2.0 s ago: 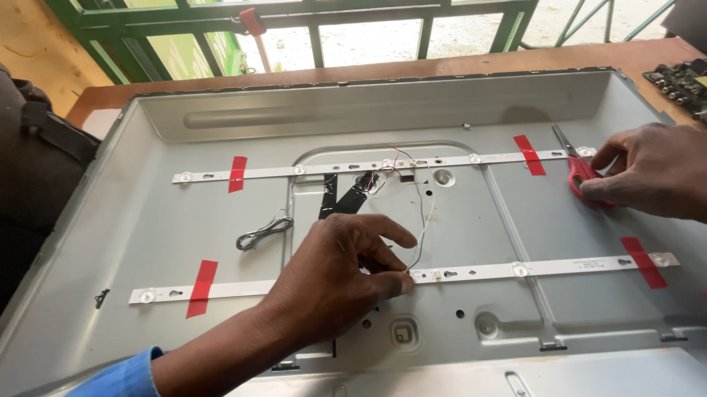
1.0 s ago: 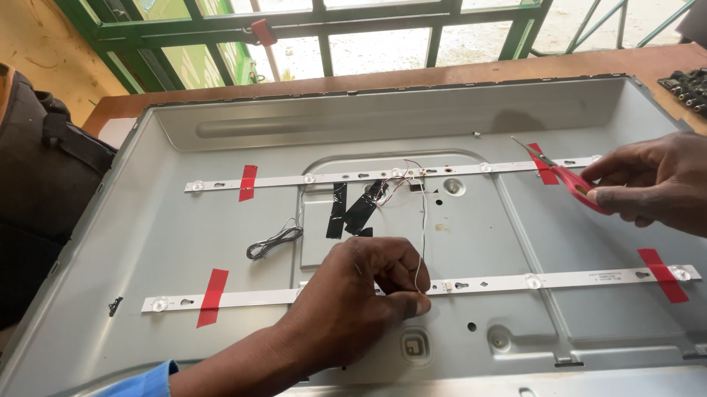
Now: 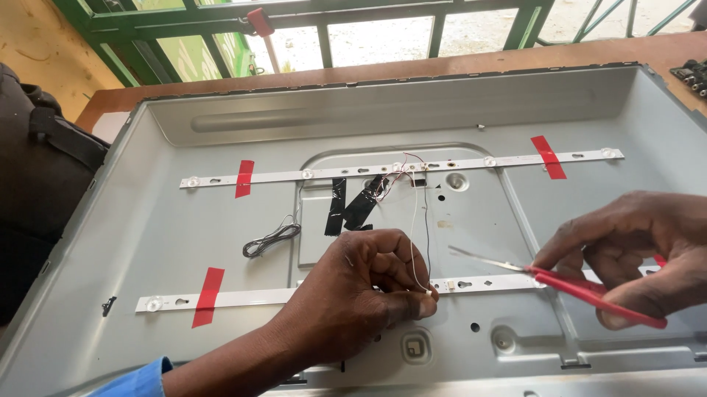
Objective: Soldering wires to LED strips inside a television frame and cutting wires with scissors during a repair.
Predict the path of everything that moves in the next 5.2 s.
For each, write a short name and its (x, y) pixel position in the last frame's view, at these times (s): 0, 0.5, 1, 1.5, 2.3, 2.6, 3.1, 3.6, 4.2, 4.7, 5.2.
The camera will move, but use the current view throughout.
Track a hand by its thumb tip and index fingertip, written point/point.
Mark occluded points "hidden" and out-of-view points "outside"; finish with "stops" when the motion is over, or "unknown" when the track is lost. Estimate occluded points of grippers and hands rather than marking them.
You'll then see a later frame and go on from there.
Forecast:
red-handled scissors: (552, 279) (532, 299) (529, 296) (529, 295) (530, 296) (531, 296) (532, 297) (516, 302) (510, 299) (510, 293) (552, 269)
thin white wire: (413, 238) (422, 233) (422, 237) (431, 234) (444, 230) (446, 230) (425, 232) (408, 226) (406, 223) (404, 220) (410, 228)
left hand: (435, 306)/(421, 297) (432, 306)/(428, 288) (436, 311)/(428, 302) (433, 313)/(430, 310) (448, 303)/(445, 312) (441, 304)/(442, 309) (434, 300)/(429, 302) (431, 291)/(407, 291) (431, 286)/(408, 285) (433, 281)/(406, 283) (432, 280)/(417, 283)
right hand: (598, 320)/(533, 278) (571, 329)/(519, 309) (575, 323)/(520, 305) (579, 325)/(522, 305) (585, 320)/(526, 306) (586, 321)/(528, 306) (584, 321)/(529, 312) (562, 325)/(513, 310) (547, 327)/(510, 313) (539, 316)/(513, 308) (588, 289)/(584, 277)

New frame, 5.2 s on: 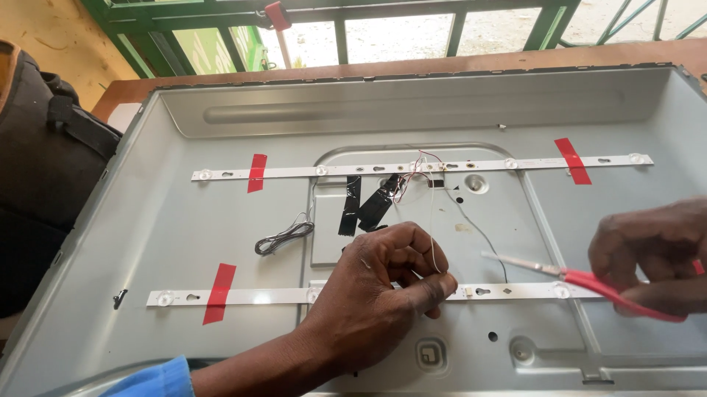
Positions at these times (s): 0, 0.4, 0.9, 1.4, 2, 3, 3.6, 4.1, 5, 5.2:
red-handled scissors: (579, 278) (561, 221) (547, 217) (548, 208) stops
thin white wire: (432, 229) (443, 232) (445, 235) (469, 243) (467, 260) stops
left hand: (454, 284)/(438, 287) (454, 289)/(442, 288) (454, 297)/(433, 295) (459, 308)/(454, 307) (464, 334)/(451, 322) (464, 331)/(462, 327) stops
right hand: (612, 300)/(608, 287) (591, 251)/(587, 241) (568, 231)/(562, 238) (482, 262)/(485, 267) (534, 251)/(530, 267) (477, 268)/(489, 283) (469, 267)/(475, 284) stops

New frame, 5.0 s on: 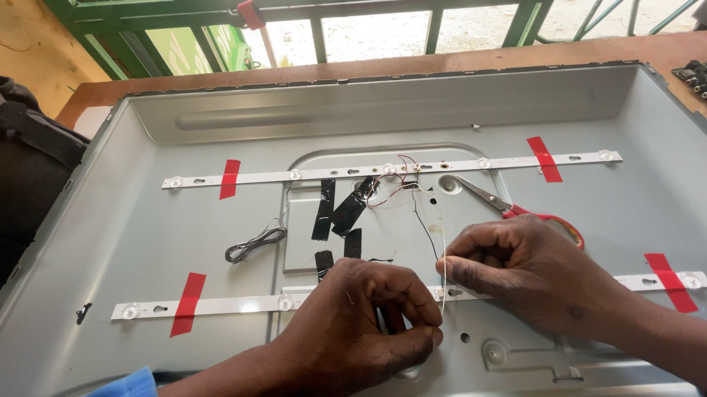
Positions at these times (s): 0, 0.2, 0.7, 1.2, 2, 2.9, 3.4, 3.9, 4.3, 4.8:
thin black wire: (426, 232) (426, 232) (426, 232) (426, 232) (420, 234) (465, 252) (472, 260) (465, 258) (457, 256) (461, 260)
thin white wire: (444, 265) (445, 265) (447, 264) (442, 263) (400, 239) hidden hidden hidden hidden hidden
left hand: (434, 337)/(433, 333) (433, 337)/(434, 333) (436, 330)/(434, 329) (431, 322)/(430, 322) (367, 282)/(373, 268) (459, 260)/(481, 222) (457, 247)/(449, 257) (447, 256)/(446, 259) (448, 247)/(445, 252) (456, 253)/(443, 260)
right hand: (444, 266)/(448, 285) (444, 265)/(448, 283) (484, 248)/(489, 256) (551, 246)/(554, 247) (463, 263)/(427, 260) (472, 265)/(483, 255) (474, 257)/(486, 248) (487, 260)/(483, 243) (480, 264)/(478, 244) (482, 264)/(480, 250)

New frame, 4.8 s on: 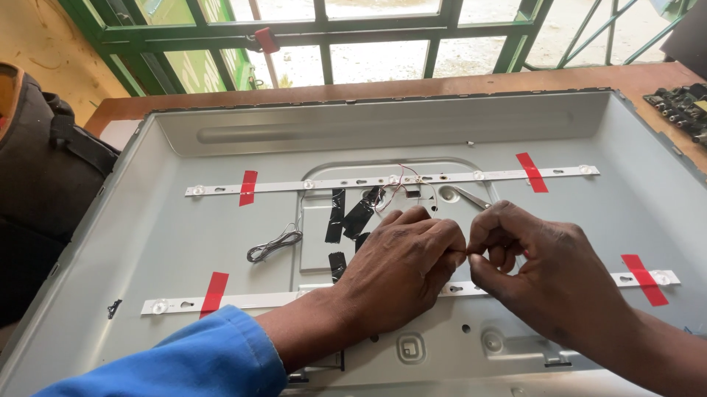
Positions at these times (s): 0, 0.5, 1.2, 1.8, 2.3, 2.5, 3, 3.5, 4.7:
thin black wire: (466, 254) (453, 246) (450, 241) (427, 269) (427, 269) (427, 269) (427, 269) (427, 269) hidden
coil of solder wire: (274, 245) (274, 245) (274, 245) (274, 245) hidden hidden hidden hidden (421, 228)
left hand: (458, 254)/(446, 260) (440, 255)/(437, 261) (439, 246)/(444, 254) (456, 236)/(451, 214) (301, 230)/(292, 232) (264, 222)/(285, 223) (321, 197)/(347, 203) (388, 232)/(376, 247) (422, 229)/(439, 224)
right hand: (481, 266)/(479, 253) (477, 262)/(471, 249) (600, 167)/(605, 151) (563, 173)/(561, 173) (464, 252)/(469, 254) (433, 265)/(439, 264) (422, 251)/(434, 246) (421, 235)/(439, 235) (440, 225)/(456, 230)

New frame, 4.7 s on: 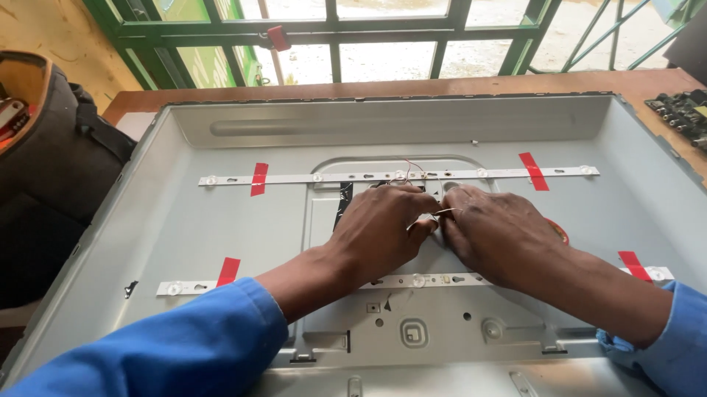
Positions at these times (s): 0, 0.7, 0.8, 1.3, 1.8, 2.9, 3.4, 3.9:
coil of solder wire: (425, 219) (452, 222) (455, 224) (465, 206) (486, 200) (500, 239) (508, 244) (513, 245)
left hand: (427, 220)/(442, 216) (441, 218)/(447, 221) (439, 214)/(440, 225) (470, 206)/(454, 205) (496, 200)/(490, 217) (538, 224)/(540, 226) (539, 237)/(553, 221) (536, 241)/(545, 238)
right hand: (444, 218)/(459, 224) (475, 220)/(464, 233) (481, 217)/(468, 230) (501, 217)/(490, 231) (512, 201)/(511, 214) (538, 226)/(535, 242) outside outside

